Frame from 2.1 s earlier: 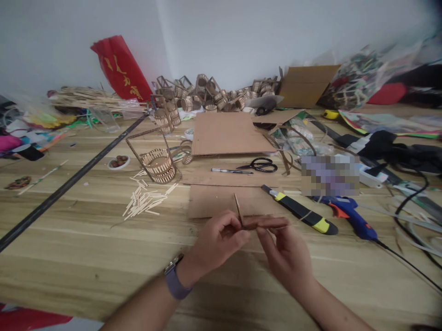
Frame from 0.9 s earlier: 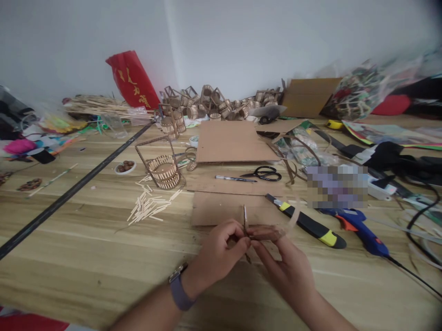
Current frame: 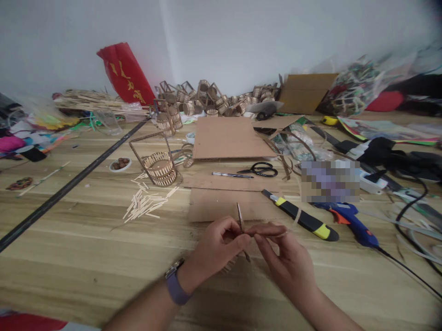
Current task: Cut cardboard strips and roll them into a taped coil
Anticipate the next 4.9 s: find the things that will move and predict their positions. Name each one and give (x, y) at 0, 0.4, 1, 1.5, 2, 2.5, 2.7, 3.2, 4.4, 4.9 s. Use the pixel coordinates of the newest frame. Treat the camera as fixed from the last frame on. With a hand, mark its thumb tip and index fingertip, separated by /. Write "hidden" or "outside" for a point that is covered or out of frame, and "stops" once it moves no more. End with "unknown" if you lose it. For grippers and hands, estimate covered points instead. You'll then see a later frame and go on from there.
corrugated cardboard strip: (243, 234) (243, 233) (246, 236) (241, 238) (241, 250) (235, 257) (233, 263) (231, 278) (220, 284) (218, 281)
thin brown paper liner strip: (294, 222) (289, 220) (291, 215) (281, 216) (285, 216) (287, 220) (289, 219) (298, 223) (303, 238) (295, 223)
left hand: (249, 235)/(239, 240) (243, 235)/(238, 243) (244, 241)/(236, 248) (240, 237)/(236, 244) (243, 242)/(237, 246) (237, 237)/(234, 242) (235, 241)/(233, 246) (245, 237)/(238, 243) stops
right hand: (256, 233)/(254, 234) (253, 233)/(248, 233) (263, 226)/(261, 230) (252, 236)/(248, 236) (260, 228)/(257, 231) (250, 238)/(245, 237) (255, 237)/(250, 238) (259, 233)/(252, 232) (258, 238)/(247, 232) (269, 225)/(264, 235)

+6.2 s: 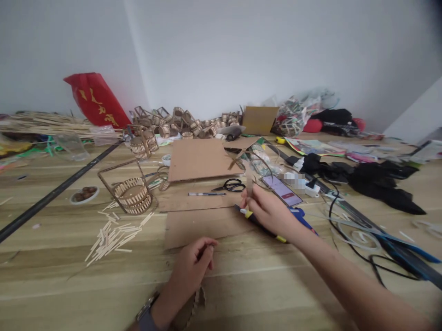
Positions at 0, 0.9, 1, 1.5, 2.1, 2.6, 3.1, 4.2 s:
corrugated cardboard strip: (198, 299) (219, 249) (218, 248) (212, 218) (205, 216) (208, 212) stops
small stick and cardboard basket with handle: (132, 194) (132, 194) (132, 194) (132, 194) (135, 196) (112, 222) (112, 269) (142, 240)
large cardboard sheet: (200, 159) (200, 159) (200, 159) (200, 159) (200, 159) (202, 159) (199, 147) (204, 158)
left hand: (214, 247)/(218, 246) (220, 255)/(223, 238) (215, 247)/(220, 239) (172, 209)/(176, 206) (126, 167)/(131, 162) (96, 186)/(109, 182) (97, 245)/(122, 231) (129, 239)/(144, 237)
right hand: (249, 200)/(242, 201) (220, 230)/(225, 241) (227, 222)/(232, 233) (240, 213)/(240, 214) (230, 226)/(231, 227) (202, 186)/(200, 186) (199, 160)/(200, 163) (96, 183)/(97, 178)

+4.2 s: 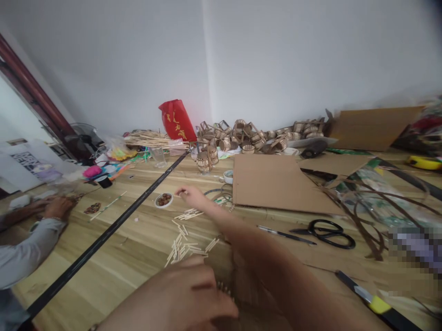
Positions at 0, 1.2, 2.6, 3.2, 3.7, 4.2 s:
small stick and cardboard basket with handle: (222, 296) (238, 219) stops
curled corrugated cardboard strip: (221, 198) outside outside outside outside outside
left hand: (224, 313)/(239, 316) (329, 298)/(319, 262) outside outside/(323, 328) outside outside
right hand: (174, 195)/(175, 190) outside outside outside outside outside

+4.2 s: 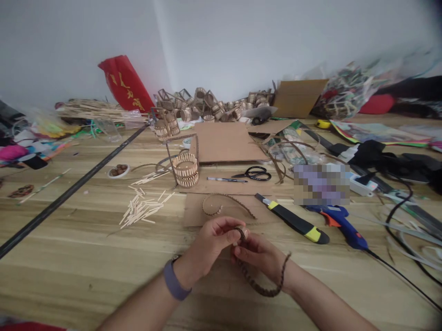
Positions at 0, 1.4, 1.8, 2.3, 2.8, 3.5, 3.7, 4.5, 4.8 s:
curled corrugated cardboard strip: (250, 276) (257, 246) (261, 246) (264, 248) (255, 231) (258, 232) (254, 232) (257, 223) (252, 229)
left hand: (244, 232)/(244, 225) (237, 224)/(236, 213) (238, 231)/(236, 217) (237, 236)/(239, 228) (237, 232)/(235, 225) (236, 231)/(230, 232) (230, 233)/(233, 241) (237, 230)/(241, 226) (235, 230)/(245, 230)
right hand: (233, 248)/(233, 252) (241, 250)/(247, 251) (246, 237)/(246, 251) (248, 233)/(245, 247) (239, 240)/(246, 239) (241, 236)/(243, 233) (239, 237)/(240, 234) (242, 233)/(245, 232) (241, 234)/(244, 239)

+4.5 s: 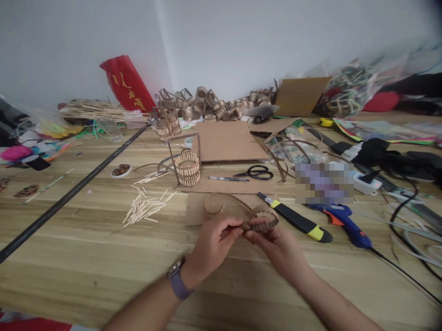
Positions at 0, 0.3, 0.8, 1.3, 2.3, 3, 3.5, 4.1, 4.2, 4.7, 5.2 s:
curled corrugated cardboard strip: (260, 222) (254, 227) (254, 221) (241, 227) (249, 225) (242, 222) (242, 222) (241, 225) (242, 226) (243, 227) (245, 220)
left hand: (239, 229)/(243, 225) (237, 229)/(247, 229) (236, 232)/(247, 226) (238, 230)/(244, 222) (240, 238)/(248, 229) (238, 234)/(246, 220) (239, 228)/(241, 224) (239, 231)/(248, 232) (241, 232)/(248, 229) (240, 231)/(249, 225) (244, 229)/(245, 219)
right hand: (244, 232)/(247, 231) (243, 232)/(246, 237) (243, 230)/(249, 235) (300, 211)/(268, 197) (248, 227)/(250, 228) (246, 224)/(243, 227) (244, 229)/(243, 231) (246, 231)/(245, 238) (245, 230)/(244, 236) (244, 229)/(244, 236) (247, 223)/(246, 232)

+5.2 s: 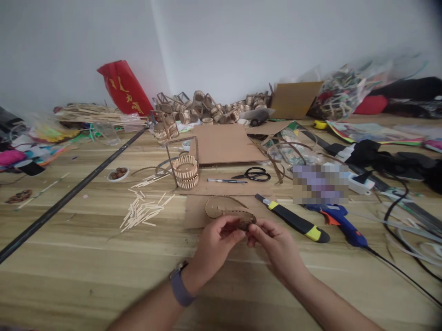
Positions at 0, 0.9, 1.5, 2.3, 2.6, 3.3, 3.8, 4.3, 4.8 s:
curled corrugated cardboard strip: (244, 222) (237, 231) (252, 226) (249, 227) (250, 229) (239, 229) (248, 234) (242, 231) (246, 233)
left hand: (243, 232)/(244, 221) (236, 234)/(247, 237) (247, 237)/(245, 222) (241, 235)/(248, 218) (244, 235)/(251, 224) (242, 226)/(241, 216) (246, 238)/(250, 229) (237, 238)/(242, 224) (240, 232)/(248, 233)
right hand: (246, 225)/(246, 234) (241, 236)/(242, 241) (251, 229)/(252, 239) (243, 233)/(248, 240) (243, 234)/(246, 236) (248, 240)/(256, 243) (245, 236)/(253, 236) (243, 236)/(248, 244) (243, 234)/(248, 244)

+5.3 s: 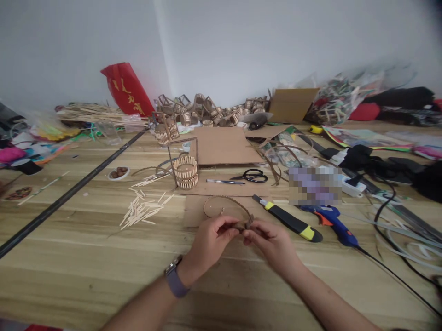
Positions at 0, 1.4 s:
right hand: (241, 229)/(248, 242) (242, 233)/(242, 233)

